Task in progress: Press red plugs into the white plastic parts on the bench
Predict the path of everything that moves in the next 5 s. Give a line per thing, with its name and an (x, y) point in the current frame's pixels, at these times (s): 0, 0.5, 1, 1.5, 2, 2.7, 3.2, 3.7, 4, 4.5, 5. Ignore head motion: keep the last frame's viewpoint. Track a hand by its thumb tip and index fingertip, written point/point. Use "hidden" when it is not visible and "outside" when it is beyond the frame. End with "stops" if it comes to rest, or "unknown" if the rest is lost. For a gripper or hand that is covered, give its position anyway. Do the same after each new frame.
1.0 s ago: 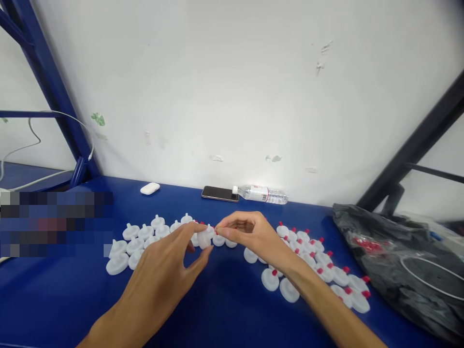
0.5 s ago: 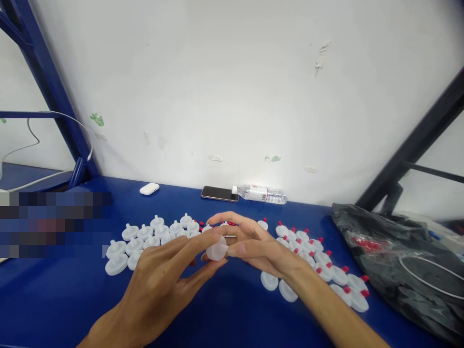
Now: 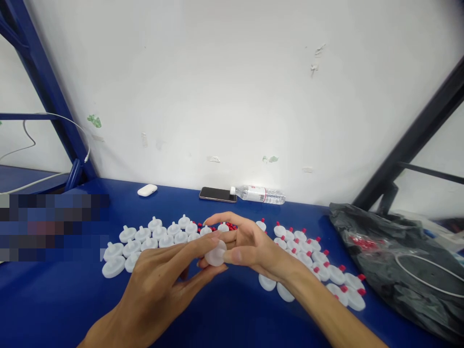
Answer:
white plastic spouted cap: (215, 253) (221, 239) (248, 229) hidden hidden (256, 238) stops
white plastic spouted cap: (228, 241) (228, 241) (228, 241) (228, 240) (207, 252) (207, 251) (207, 252) (206, 250) (207, 248) (210, 256) (219, 265)
small red plug: hidden hidden hidden hidden hidden hidden hidden (236, 219) (226, 237) (226, 252) (225, 266)
left hand: (220, 260)/(219, 242) (219, 255)/(223, 227) (208, 246)/(220, 236) (208, 249)/(219, 241) (215, 255)/(221, 239) (215, 252)/(220, 238) (215, 253)/(220, 241) (218, 254)/(217, 230) (221, 256)/(214, 232) (222, 263)/(221, 234) (220, 270)/(225, 249)
right hand: (225, 262)/(206, 224) (228, 237)/(223, 223) (248, 217)/(245, 224) (229, 232)/(229, 235) (223, 229)/(216, 238) (258, 216)/(248, 214) (249, 225)/(246, 228) (236, 219)/(230, 212) (222, 245)/(223, 239) (229, 259)/(220, 234) (218, 285)/(195, 250)

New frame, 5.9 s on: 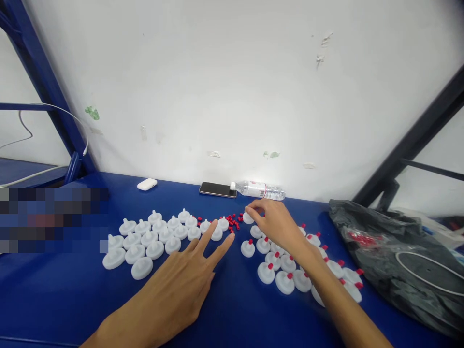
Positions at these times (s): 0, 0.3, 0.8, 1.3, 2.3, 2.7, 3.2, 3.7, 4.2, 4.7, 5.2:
white plastic spouted cap: (249, 217) (246, 221) (252, 223) hidden hidden hidden (260, 218) stops
white plastic spouted cap: (217, 233) (217, 233) (217, 233) (213, 246) (207, 244) (209, 244) (223, 254) (240, 219) (247, 218) (238, 223) (238, 223)
small red plug: hidden hidden hidden (241, 223) (222, 233) (223, 238) (230, 261) hidden hidden hidden hidden
left hand: (204, 269)/(234, 237) (205, 269)/(233, 242) (204, 268)/(231, 244) (212, 259)/(229, 239) (209, 246)/(213, 230) (211, 244)/(215, 231) (218, 262)/(229, 242) (205, 238)/(213, 221) (208, 250)/(218, 237) (208, 253)/(216, 244) (208, 252)/(217, 244)
right hand: (249, 207)/(246, 213) (256, 214)/(251, 221) (252, 213)/(248, 210) (247, 220)/(242, 224) (220, 239)/(221, 233) (218, 246)/(221, 236) (223, 281)/(200, 237) (234, 207)/(236, 216) (245, 211)/(242, 215) (244, 211)/(240, 213) (229, 228)/(223, 228)

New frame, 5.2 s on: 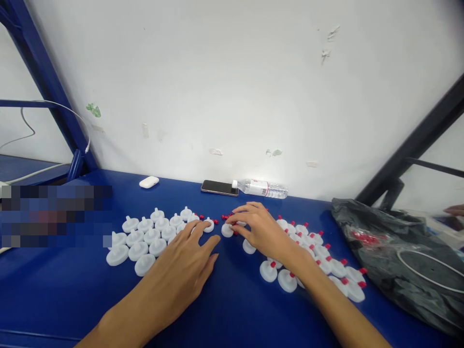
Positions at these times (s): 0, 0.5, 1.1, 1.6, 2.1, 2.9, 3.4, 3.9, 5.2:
white plastic spouted cap: (227, 230) (211, 238) (210, 238) (209, 238) (210, 237) (211, 238) (219, 242) (224, 248) (236, 236)
small red plug: hidden (236, 234) (236, 233) (225, 229) (224, 227) (224, 227) hidden hidden (237, 228)
left hand: (211, 249)/(219, 242) (213, 242)/(216, 224) (209, 242)/(214, 224) (210, 241)/(214, 225) (215, 240)/(215, 221) (215, 242)/(216, 221) (219, 247)/(225, 229) (225, 253)/(231, 239) (176, 275)/(225, 231)
right hand: (231, 226)/(225, 226) (230, 217)/(227, 226) (236, 232)/(237, 235) (225, 229)/(223, 229) (222, 228)/(226, 229) (220, 228)/(224, 228) (229, 245)/(214, 213) (216, 253)/(202, 228) (244, 209)/(240, 214)

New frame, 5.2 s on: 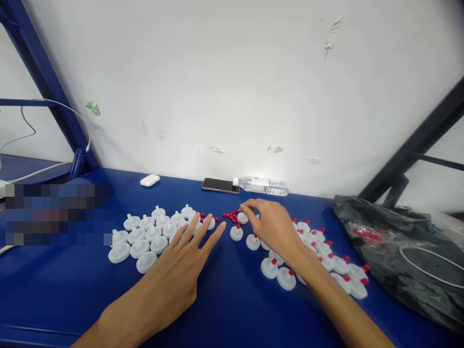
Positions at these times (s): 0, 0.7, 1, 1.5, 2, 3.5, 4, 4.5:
white plastic spouted cap: (210, 223) (210, 234) (213, 245) (216, 254) (209, 241) (221, 249) (242, 205) (252, 209)
white plastic spouted cap: (146, 262) (146, 262) (146, 262) (146, 262) (146, 262) (146, 262) (146, 262) (160, 264)
small red plug: hidden hidden hidden (244, 211) (229, 226) (232, 257) hidden hidden
left hand: (177, 273)/(225, 229) (212, 250)/(227, 229) (209, 255)/(230, 237) (209, 257)/(219, 254) (208, 244)/(212, 234) (223, 251)/(224, 242) (212, 240)/(217, 234) (193, 239)/(202, 230)
right hand: (244, 207)/(240, 212) (253, 219)/(246, 219) (254, 217)/(244, 214) (251, 208)/(241, 207) (222, 231)/(223, 225) (231, 285)/(208, 241) (238, 207)/(243, 209) (254, 205)/(249, 206)

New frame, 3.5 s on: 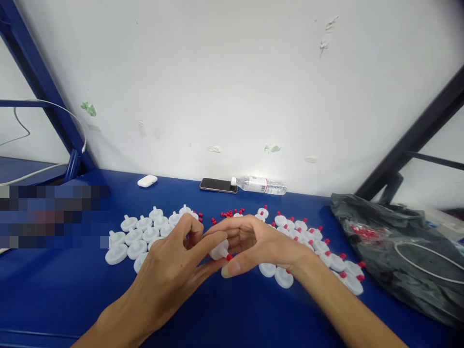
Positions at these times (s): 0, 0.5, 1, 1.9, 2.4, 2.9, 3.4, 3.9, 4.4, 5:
white plastic spouted cap: (218, 249) (240, 205) (250, 209) hidden hidden hidden hidden hidden hidden hidden
white plastic spouted cap: (141, 263) (141, 263) (156, 265) (179, 267) (192, 247) (195, 239) (199, 234) (200, 237) (197, 235) (201, 240)
left hand: (221, 251)/(222, 242) (209, 240)/(215, 234) (191, 239)/(200, 230) (168, 262)/(185, 252) (185, 251)/(200, 241) (184, 242)/(199, 234) (189, 240)/(210, 231) (209, 250)/(214, 226) (206, 244)/(213, 221) (218, 243)/(221, 227)
right hand: (228, 285)/(205, 241) (236, 207)/(240, 209) (252, 204)/(247, 206) (217, 244)/(211, 240) (217, 241)/(219, 244) (210, 248)/(212, 249) (210, 246)/(211, 246) (209, 245)/(204, 251) (209, 242)/(208, 247) (214, 233)/(212, 251)

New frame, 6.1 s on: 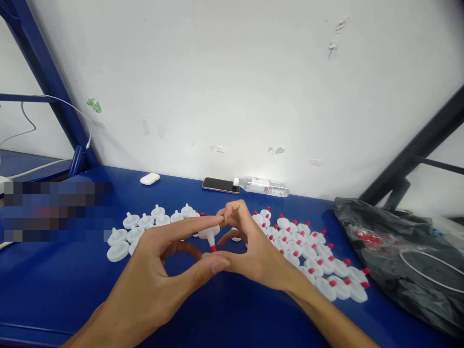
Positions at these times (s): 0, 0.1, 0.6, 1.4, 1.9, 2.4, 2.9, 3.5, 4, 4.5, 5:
white plastic spouted cap: hidden hidden hidden (237, 233) (237, 233) (242, 228) (249, 231) (249, 233) (254, 234) stops
white plastic spouted cap: (210, 233) (214, 239) (216, 238) (252, 221) (248, 227) hidden hidden hidden hidden hidden hidden
white plastic spouted cap: hidden hidden hidden (158, 243) (158, 243) (158, 243) (158, 243) (158, 243) (171, 240) (180, 239) (197, 255)
left hand: (227, 248)/(226, 217) (231, 261)/(231, 222) (232, 256)/(234, 226) (217, 241)/(224, 230) (217, 243)/(226, 233) (219, 243)/(227, 238) (218, 244)/(228, 242) (219, 245)/(228, 245) (189, 219)/(193, 213) (177, 238)/(184, 236) (193, 256)/(197, 256)
right hand: (205, 262)/(221, 222) (207, 263)/(212, 208) (212, 263)/(202, 220) (253, 212)/(249, 218) (248, 217)/(246, 223) (244, 220)/(242, 225) (236, 236)/(241, 234) (243, 232)/(243, 228) (250, 214)/(242, 211) (248, 217)/(243, 224) (247, 225)/(242, 228)

